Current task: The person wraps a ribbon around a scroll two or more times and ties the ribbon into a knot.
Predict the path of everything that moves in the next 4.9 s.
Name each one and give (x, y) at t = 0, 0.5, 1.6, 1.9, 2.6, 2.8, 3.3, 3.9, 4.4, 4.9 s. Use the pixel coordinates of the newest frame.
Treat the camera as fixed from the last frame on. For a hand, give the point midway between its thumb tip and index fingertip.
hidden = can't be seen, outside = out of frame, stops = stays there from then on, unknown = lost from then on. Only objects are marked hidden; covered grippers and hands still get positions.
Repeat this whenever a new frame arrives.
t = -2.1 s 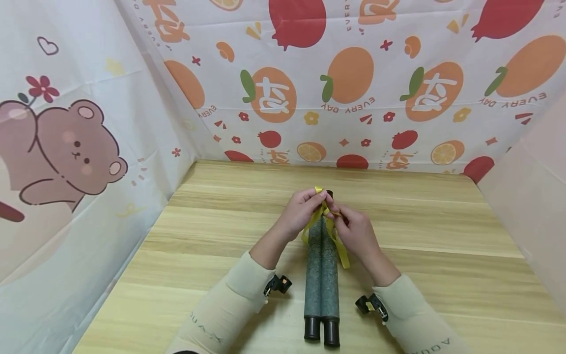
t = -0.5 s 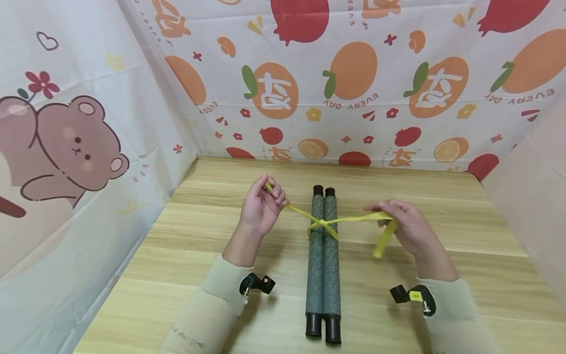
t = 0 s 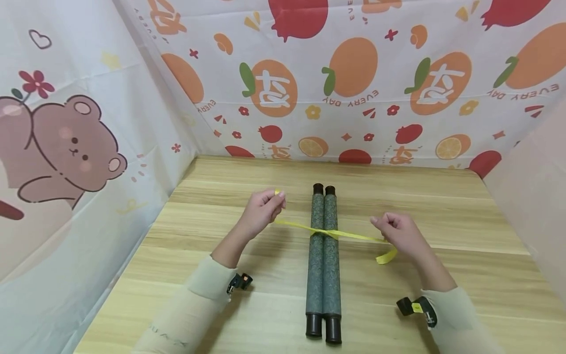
left hand: (268, 202) (263, 218) (245, 202) (223, 193) (186, 189) (198, 189) (267, 222) (286, 246) stops
right hand: (365, 227) (366, 246) (389, 244) (399, 249) (416, 231) (403, 230) (358, 235) (332, 245) (333, 249) (334, 249)

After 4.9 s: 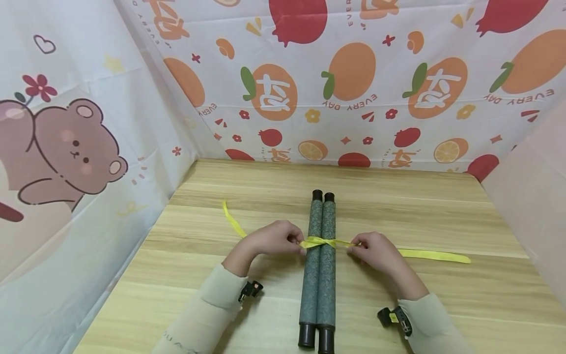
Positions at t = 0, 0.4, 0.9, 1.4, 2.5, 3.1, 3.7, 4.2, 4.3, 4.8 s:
left hand: (287, 252) (295, 240) (301, 234) (307, 233) (310, 239) (311, 247) (308, 232) (307, 231) (307, 231) (284, 236)
right hand: (334, 251) (335, 253) (341, 247) (343, 227) (328, 188) (284, 204) (302, 220) (303, 229) stops

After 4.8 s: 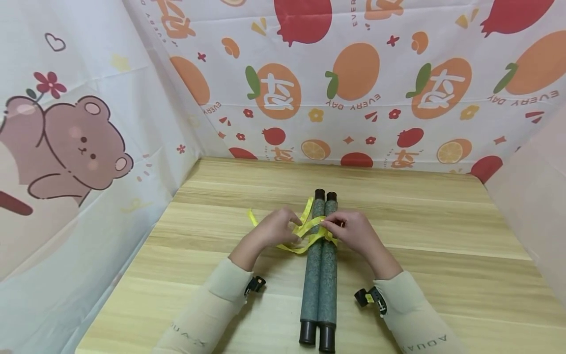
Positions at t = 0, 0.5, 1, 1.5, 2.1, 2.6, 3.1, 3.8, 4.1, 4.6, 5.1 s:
left hand: (287, 234) (282, 231) (299, 235) (322, 262) (305, 229) (313, 227) (310, 230) stops
right hand: (307, 226) (307, 225) (307, 224) (308, 224) (306, 227) (308, 226) (315, 255) (322, 243) (317, 240) (318, 234) (312, 232)

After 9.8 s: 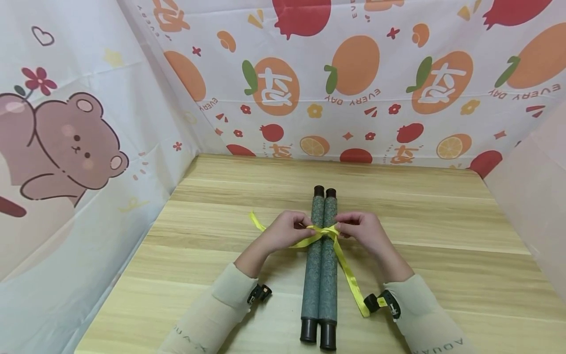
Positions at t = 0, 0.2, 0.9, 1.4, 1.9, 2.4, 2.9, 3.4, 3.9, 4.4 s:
left hand: (300, 234) (299, 234) (295, 235) (288, 231) (291, 224) (285, 227) (282, 228) stops
right hand: (321, 223) (322, 222) (324, 226) (336, 232) (337, 233) (344, 232) (349, 236) (349, 239) (352, 241) (355, 241)

